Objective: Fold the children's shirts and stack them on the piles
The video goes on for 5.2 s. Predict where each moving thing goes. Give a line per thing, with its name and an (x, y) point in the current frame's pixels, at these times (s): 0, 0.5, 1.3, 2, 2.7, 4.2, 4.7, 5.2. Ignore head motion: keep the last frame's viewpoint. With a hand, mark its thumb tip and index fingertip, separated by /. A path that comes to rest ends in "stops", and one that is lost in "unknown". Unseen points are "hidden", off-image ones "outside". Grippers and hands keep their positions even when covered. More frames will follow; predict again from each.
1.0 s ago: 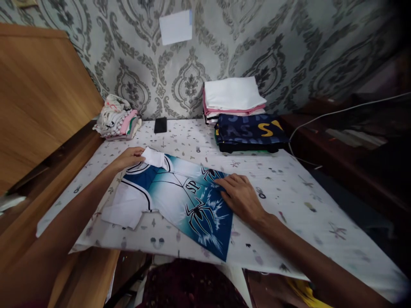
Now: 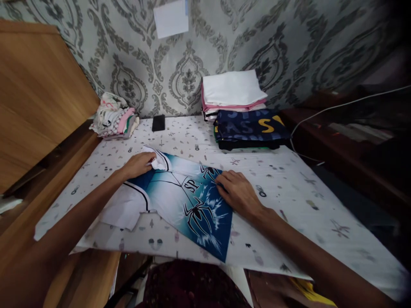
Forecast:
blue and white spider print shirt: (173, 194) (173, 192) (172, 192) (171, 195) (177, 188) (181, 182) stops
left hand: (150, 164)/(154, 163) (150, 159)/(155, 159) (170, 160)/(171, 150) (109, 219)/(114, 199) (125, 160)/(126, 159) (161, 185)/(164, 167) (175, 172)/(177, 158) (158, 157)/(158, 148)
right hand: (219, 182)/(214, 184) (225, 178)/(218, 178) (196, 181)/(195, 166) (215, 256)/(206, 244) (226, 208)/(227, 213) (195, 228)/(192, 197) (203, 198)/(210, 173) (205, 197)/(210, 173)

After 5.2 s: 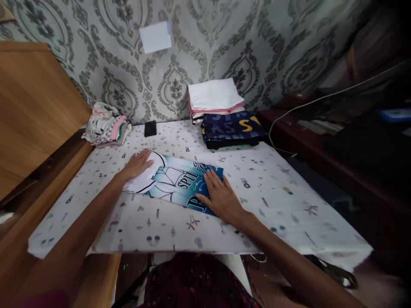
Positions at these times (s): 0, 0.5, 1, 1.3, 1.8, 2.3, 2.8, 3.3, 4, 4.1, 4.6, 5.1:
blue and white spider print shirt: (175, 181) (171, 180) (172, 181) (166, 177) (156, 176) (154, 177) (155, 175) (141, 171) (137, 174) (140, 176) (147, 175) (144, 170)
left hand: (152, 161)/(151, 153) (213, 220)/(210, 215) (204, 209)/(207, 210) (187, 196)/(185, 196) (155, 188)/(156, 184) (157, 199)/(159, 195) (163, 196)/(168, 196) (128, 174)/(131, 176) (149, 176)/(151, 171) (152, 183)/(153, 171) unknown
right hand: (197, 194)/(200, 172) (220, 168)/(221, 168) (218, 172)/(222, 172) (209, 160)/(212, 155) (167, 157)/(164, 152) (176, 160)/(166, 158) (185, 161)/(177, 162) (150, 147)/(147, 148) (138, 160)/(133, 163) (140, 163)/(134, 164) (139, 154)/(135, 150) (166, 166)/(154, 158)

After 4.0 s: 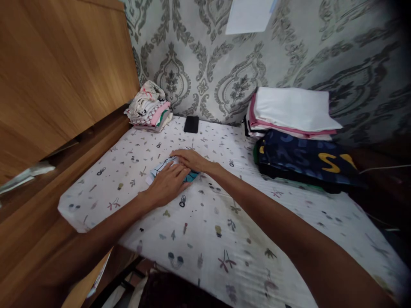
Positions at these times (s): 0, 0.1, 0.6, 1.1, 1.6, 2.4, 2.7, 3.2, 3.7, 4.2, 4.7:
blue and white spider print shirt: (172, 172) (173, 174) (177, 172) (181, 169) (193, 169) (200, 193) (201, 194) (201, 196) (272, 195) (328, 151) (326, 159)
right hand: (177, 157)/(169, 157) (176, 160)/(168, 158) (175, 147)/(172, 142) (205, 174)/(194, 160) (221, 161)/(214, 156) (202, 191)/(205, 173) (201, 193)/(209, 172) (223, 189)/(228, 184) (300, 189)/(304, 193) (366, 153)/(376, 150) (284, 158)/(283, 147)

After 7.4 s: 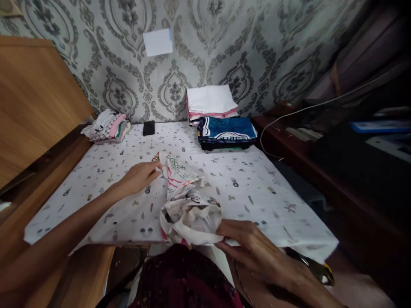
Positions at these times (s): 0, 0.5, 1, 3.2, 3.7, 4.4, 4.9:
white shirt with colorful doodles: (187, 204) (190, 210) (179, 190) (165, 102) (160, 142) (164, 165) (160, 170)
left hand: (160, 171)/(162, 171) (191, 175)/(191, 171) (112, 194)/(105, 200) (97, 68)/(96, 54) (110, 135)/(101, 132) (123, 181)/(126, 170) (110, 206)/(116, 194)
right hand: (214, 237)/(216, 248) (218, 242)/(218, 252) (250, 213)/(249, 219) (248, 29)/(246, 28) (216, 156)/(214, 157) (201, 198)/(200, 200) (200, 219)/(195, 211)

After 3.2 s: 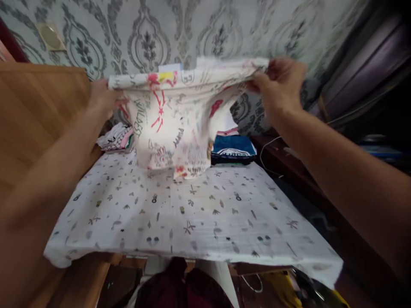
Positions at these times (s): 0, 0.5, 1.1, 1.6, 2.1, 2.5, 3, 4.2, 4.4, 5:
white shirt with colorful doodles: (177, 120) (171, 154) (171, 175) (168, 180) (169, 187) (169, 185) (171, 186) (172, 183) (171, 183) (166, 183)
left hand: (126, 92)/(127, 82) (127, 145)/(120, 142) (134, 188)/(136, 178) (121, 211)/(125, 200) unknown
right hand: (247, 74)/(245, 73) (222, 168)/(220, 170) (206, 208)/(205, 210) (205, 229)/(200, 221) (215, 236)/(212, 247) (205, 236)/(201, 239) (212, 247)/(212, 256) (217, 178)/(216, 177) (200, 181)/(198, 175) (189, 253)/(184, 233)

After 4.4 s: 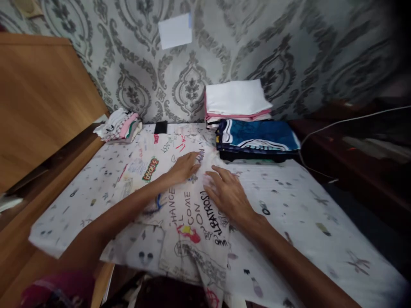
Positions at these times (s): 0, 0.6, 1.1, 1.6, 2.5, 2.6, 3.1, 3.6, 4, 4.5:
white shirt with colorful doodles: (172, 186) (162, 189) (164, 192) (165, 195) (170, 183) (171, 182) (172, 190) (171, 189) (170, 186) (167, 192)
left hand: (198, 166)/(198, 156) (106, 203)/(101, 205) (101, 213)/(104, 208) (155, 262)/(168, 261) (157, 161)/(157, 154) (150, 157)/(150, 152) (147, 139)/(150, 132) (146, 139)/(147, 137) (143, 138)/(146, 138) (130, 156)/(136, 155)
right hand: (208, 187)/(206, 177) (184, 298)/(180, 265) (190, 291)/(192, 306) outside/(200, 283) (180, 164)/(179, 160) (187, 158)/(187, 155) (191, 132)/(193, 127) unknown

